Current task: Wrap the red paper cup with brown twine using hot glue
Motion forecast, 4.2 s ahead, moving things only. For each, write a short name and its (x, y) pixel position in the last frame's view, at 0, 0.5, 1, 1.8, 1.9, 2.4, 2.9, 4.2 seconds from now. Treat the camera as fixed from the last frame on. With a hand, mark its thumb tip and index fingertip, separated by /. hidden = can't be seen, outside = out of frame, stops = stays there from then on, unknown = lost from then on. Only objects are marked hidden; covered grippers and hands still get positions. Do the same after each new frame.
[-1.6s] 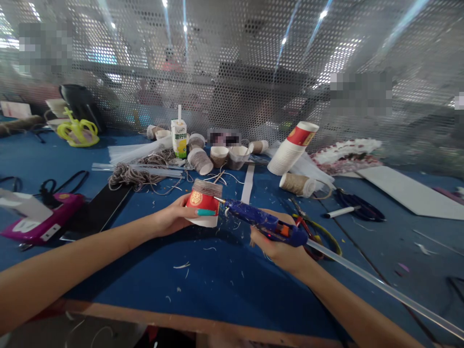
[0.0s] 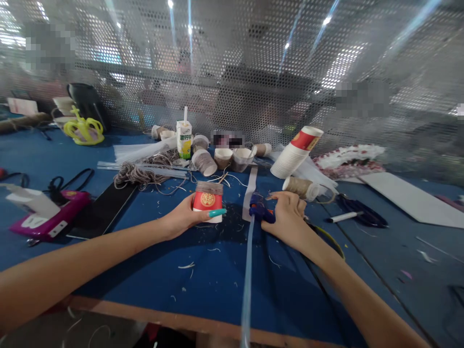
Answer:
red paper cup partly wrapped in twine: (209, 202) (220, 206) (231, 204) (215, 202) (214, 202) (214, 202) (215, 203) (217, 206)
left hand: (216, 216)/(213, 198) (220, 211)/(223, 198) (217, 212)/(224, 196) (221, 214)/(214, 196) (221, 214)/(213, 197) (221, 217)/(214, 198) (221, 215)/(215, 197) (221, 219)/(221, 198)
right hand: (262, 218)/(269, 201) (233, 226)/(230, 208) (242, 213)/(229, 201) (256, 212)/(270, 209) (250, 229)/(259, 226) (236, 245)/(244, 243) (247, 230)/(256, 235) (260, 218)/(264, 228)

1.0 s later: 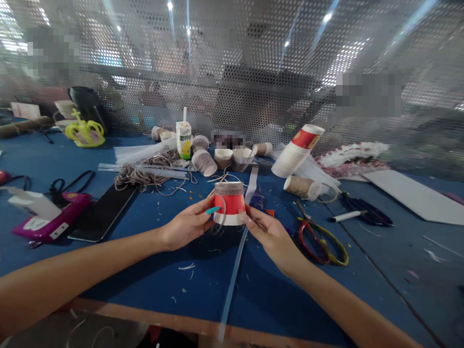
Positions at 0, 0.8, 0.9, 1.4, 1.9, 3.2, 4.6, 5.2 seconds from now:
red paper cup partly wrapped in twine: (230, 204) (214, 202) (213, 202) (213, 202) (214, 203) (216, 207) (219, 211) (219, 215)
left hand: (215, 212)/(223, 196) (220, 214)/(213, 196) (220, 214)/(212, 197) (220, 217)/(213, 198) (220, 216)/(214, 197) (219, 219)/(220, 198) (207, 224)/(228, 207) (204, 230)/(227, 208)
right hand: (241, 213)/(228, 201) (255, 212)/(269, 209) (249, 229)/(258, 226) (235, 246)/(243, 243) (246, 230)/(255, 235) (258, 217)/(263, 228) (270, 210)/(271, 225) (265, 221)/(273, 237)

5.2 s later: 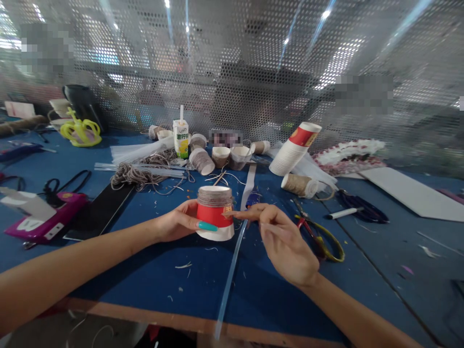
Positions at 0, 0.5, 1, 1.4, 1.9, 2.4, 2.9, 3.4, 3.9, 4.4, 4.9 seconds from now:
red paper cup partly wrapped in twine: (215, 213) (214, 214) (213, 208) (212, 210) (212, 210) (212, 210) (212, 207) (221, 221) (225, 217) (215, 217) (216, 219)
left hand: (200, 229)/(224, 206) (198, 229)/(223, 206) (206, 223)/(221, 204) (217, 229)/(217, 205) (215, 230)/(219, 206) (219, 230)/(220, 207) (214, 224)/(215, 199) (213, 236)/(228, 213) (216, 234)/(228, 209) (215, 236)/(227, 210) (209, 238)/(226, 213)
right hand: (260, 218)/(268, 234) (265, 213)/(267, 229) (274, 204)/(271, 214) (244, 243)/(245, 246) (245, 234)/(247, 240) (247, 242)/(248, 247) (255, 229)/(255, 239) (230, 237)/(255, 206) (225, 239)/(257, 209) (237, 252)/(250, 251) (256, 234)/(260, 238)

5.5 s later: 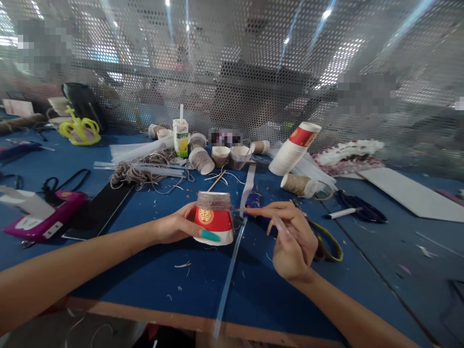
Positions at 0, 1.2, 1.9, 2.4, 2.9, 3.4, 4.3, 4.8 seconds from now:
red paper cup partly wrapped in twine: (214, 217) (212, 213) (214, 213) (213, 211) (211, 208) (217, 215) (218, 220) (215, 219)
left hand: (204, 237)/(225, 211) (215, 233)/(222, 209) (224, 236)/(216, 204) (223, 230)/(213, 205) (216, 225)/(206, 201) (220, 234)/(216, 205) (222, 241)/(228, 217) (215, 237)/(226, 212)
right hand: (279, 222)/(263, 225) (258, 235)/(258, 248) (239, 246)/(240, 246) (235, 249)/(233, 250) (226, 253)/(223, 246) unknown

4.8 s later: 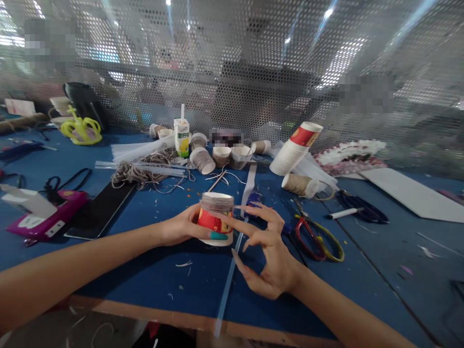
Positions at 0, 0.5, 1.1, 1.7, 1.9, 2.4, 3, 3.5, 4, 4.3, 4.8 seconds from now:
red paper cup partly wrapped in twine: (216, 218) (212, 213) (212, 209) (208, 205) (208, 205) (209, 204) (210, 205) (210, 206) (210, 205) stops
blue hot glue gun: (258, 206) (258, 206) (268, 195) (283, 179) (280, 184) (266, 218) (259, 223) (260, 224) (261, 223) (262, 222) (265, 220)
left hand: (216, 237)/(228, 212) (210, 234)/(222, 209) (205, 217)/(220, 204) (213, 223)/(217, 203) (216, 222)/(217, 203) (217, 218)/(219, 200) (221, 224)/(220, 200) (221, 225)/(219, 199) (220, 222)/(218, 199) (218, 222)/(219, 200) (215, 221)/(219, 200)
right hand: (245, 257)/(247, 251) (264, 206)/(271, 193) (266, 206)/(276, 193) (274, 188)/(278, 191) (275, 193)/(274, 204) (246, 221)/(253, 225) (249, 225)/(254, 232) (249, 226)/(258, 234) (250, 225)/(261, 233) (251, 225)/(264, 232) (253, 224)/(266, 231)

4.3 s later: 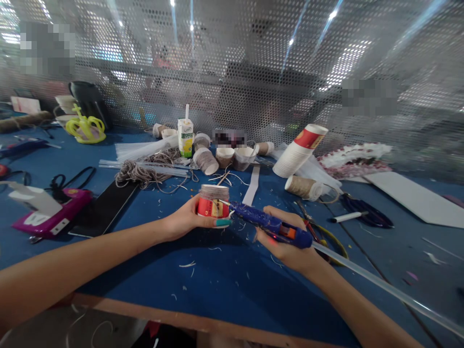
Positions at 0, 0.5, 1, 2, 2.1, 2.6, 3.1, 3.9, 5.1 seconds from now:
blue hot glue gun: (270, 225) (273, 223) (275, 221) (274, 207) stops
left hand: (223, 224)/(223, 201) (220, 223)/(223, 202) (218, 220)/(221, 199) (221, 215)/(216, 194) (222, 216)/(217, 195) (222, 224)/(213, 195) (222, 221)/(215, 193) (218, 225)/(221, 195) (207, 230)/(228, 204)

